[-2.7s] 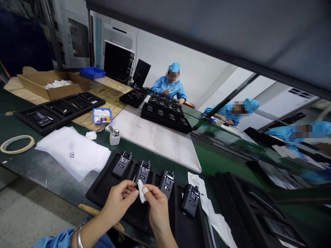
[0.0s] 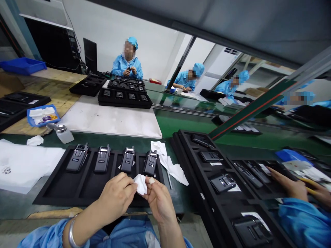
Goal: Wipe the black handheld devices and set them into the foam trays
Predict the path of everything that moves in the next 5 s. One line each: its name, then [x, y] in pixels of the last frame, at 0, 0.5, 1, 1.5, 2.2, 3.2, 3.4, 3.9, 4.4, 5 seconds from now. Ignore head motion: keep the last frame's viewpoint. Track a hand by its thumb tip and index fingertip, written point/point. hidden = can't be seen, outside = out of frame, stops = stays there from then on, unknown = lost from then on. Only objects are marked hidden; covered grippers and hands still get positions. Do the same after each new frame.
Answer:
white cleaning wipe: [140, 184] [135, 189] [128, 188] [122, 187] [118, 184] [95, 182] [96, 176] [102, 178] [150, 175] [174, 175]
left hand: [134, 189]/[138, 188] [135, 181]/[131, 187] [125, 171]/[122, 177] [118, 171]/[119, 162] [112, 191]/[114, 176] [85, 176]/[83, 179] [90, 175]/[88, 176] [98, 176]/[99, 173] [110, 178]/[111, 172] [109, 181]/[112, 176]
right hand: [150, 179]/[144, 178] [136, 187]/[138, 176] [146, 180]/[142, 172] [139, 184]/[137, 171] [123, 187]/[126, 174] [99, 178]/[105, 179] [95, 174]/[99, 172] [99, 177]/[100, 175] [150, 173]/[150, 174] [175, 168]/[173, 166]

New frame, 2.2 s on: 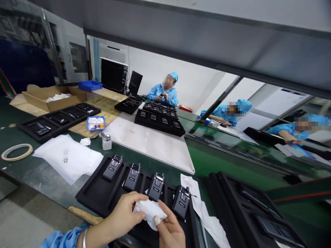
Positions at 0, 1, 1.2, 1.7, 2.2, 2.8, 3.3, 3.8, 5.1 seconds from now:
white cleaning wipe: [150, 211] [130, 198] [131, 191] [136, 196] [184, 215] [213, 229] [212, 231] [212, 234] [212, 234]
folded white cleaning wipe: hidden hidden hidden hidden hidden hidden [191, 180] [174, 191] [136, 202]
left hand: [146, 215]/[149, 200] [126, 188]/[121, 189] [128, 189]/[125, 188] [134, 192]/[133, 189] [142, 200]/[141, 193] [137, 201]/[140, 196] [139, 199]/[140, 199] [157, 192]/[156, 193] [134, 190]/[128, 201]
right hand: [157, 216]/[158, 202] [136, 195]/[139, 198] [134, 189]/[135, 189] [136, 194]/[135, 192] [188, 213]/[185, 214] [217, 221]/[213, 216] [193, 178]/[193, 179] [177, 193]/[175, 194] [138, 197]/[136, 197]

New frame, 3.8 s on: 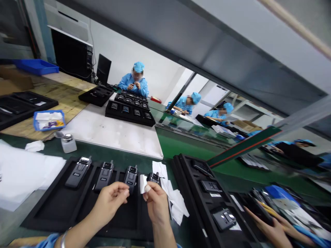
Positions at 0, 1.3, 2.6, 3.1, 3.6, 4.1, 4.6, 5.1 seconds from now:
folded white cleaning wipe: [144, 184] [105, 208] [80, 160] [82, 161] [89, 161] [94, 163] [86, 161] [111, 157]
left hand: [127, 190]/[128, 191] [102, 197]/[97, 210] [83, 200]/[85, 188] [82, 199]/[85, 189] [77, 198]/[84, 189] [77, 199]/[85, 190] [78, 197]/[86, 188] [102, 206]/[105, 196]
right hand: [146, 185]/[145, 186] [107, 202]/[106, 202] [88, 160]/[79, 162] [88, 161]/[81, 163] [89, 159]/[83, 161] [96, 160]/[90, 165] [87, 161]/[81, 164] [115, 155]/[107, 160]

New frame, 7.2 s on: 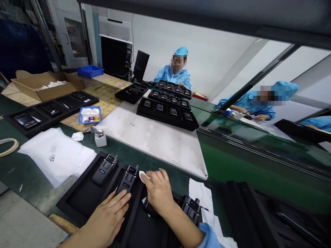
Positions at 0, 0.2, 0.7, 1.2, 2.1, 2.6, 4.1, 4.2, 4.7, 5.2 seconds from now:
folded white cleaning wipe: [143, 176] [138, 174] [137, 172] [151, 158] [178, 189] [193, 202] [163, 181] [157, 178] [158, 177] [216, 216]
left hand: [124, 216]/[131, 206] [124, 216]/[132, 206] [126, 214]/[131, 206] [125, 214]/[131, 206] [118, 185]/[133, 179] [119, 154]/[129, 149] [150, 239]/[153, 223] [150, 237]/[153, 223] [149, 233]/[154, 224] [155, 246]/[171, 236]
right hand: [149, 180]/[141, 174] [142, 180]/[136, 172] [140, 178]/[135, 170] [156, 164]/[149, 159] [187, 196]/[176, 185] [200, 212]/[193, 201] [166, 182]/[163, 182] [161, 181]/[159, 181] [163, 180]/[160, 180] [224, 218]/[219, 219]

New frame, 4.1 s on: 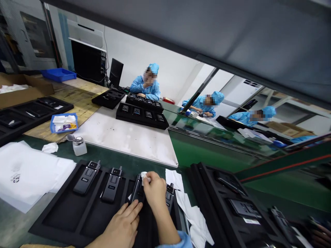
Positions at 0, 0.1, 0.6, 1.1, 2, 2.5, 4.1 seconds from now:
folded white cleaning wipe: [145, 176] [140, 175] [140, 174] [185, 194] [168, 182] [192, 197] hidden
black foam tray: [111, 208] [111, 208] [111, 208] [111, 208] [111, 208] [111, 208] [122, 209]
left hand: [139, 232]/[140, 218] [138, 231]/[140, 217] [137, 227]/[141, 217] [144, 237]/[156, 222] [164, 240]/[170, 222] [163, 241]/[169, 223] [51, 215]/[51, 200]
right hand: [147, 177]/[145, 178] [144, 177]/[142, 177] [144, 176]/[142, 176] [189, 192]/[187, 196] [174, 186]/[172, 187] [195, 195]/[193, 196] unknown

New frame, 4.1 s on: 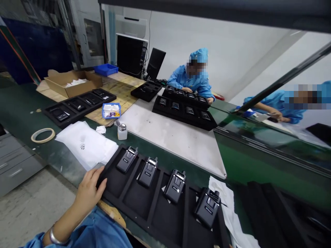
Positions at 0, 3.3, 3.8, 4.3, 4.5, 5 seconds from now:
black foam tray: [157, 196] [169, 181] stops
black handheld device: [127, 160] [137, 152] stops
black handheld device: [148, 172] [148, 172] [148, 172] [148, 172] [148, 172] [158, 162]
left hand: [104, 178]/[104, 167] [135, 147]/[141, 152] [132, 149]/[139, 152] [130, 163]/[127, 156] [162, 172]/[157, 153] [157, 160]/[160, 164]

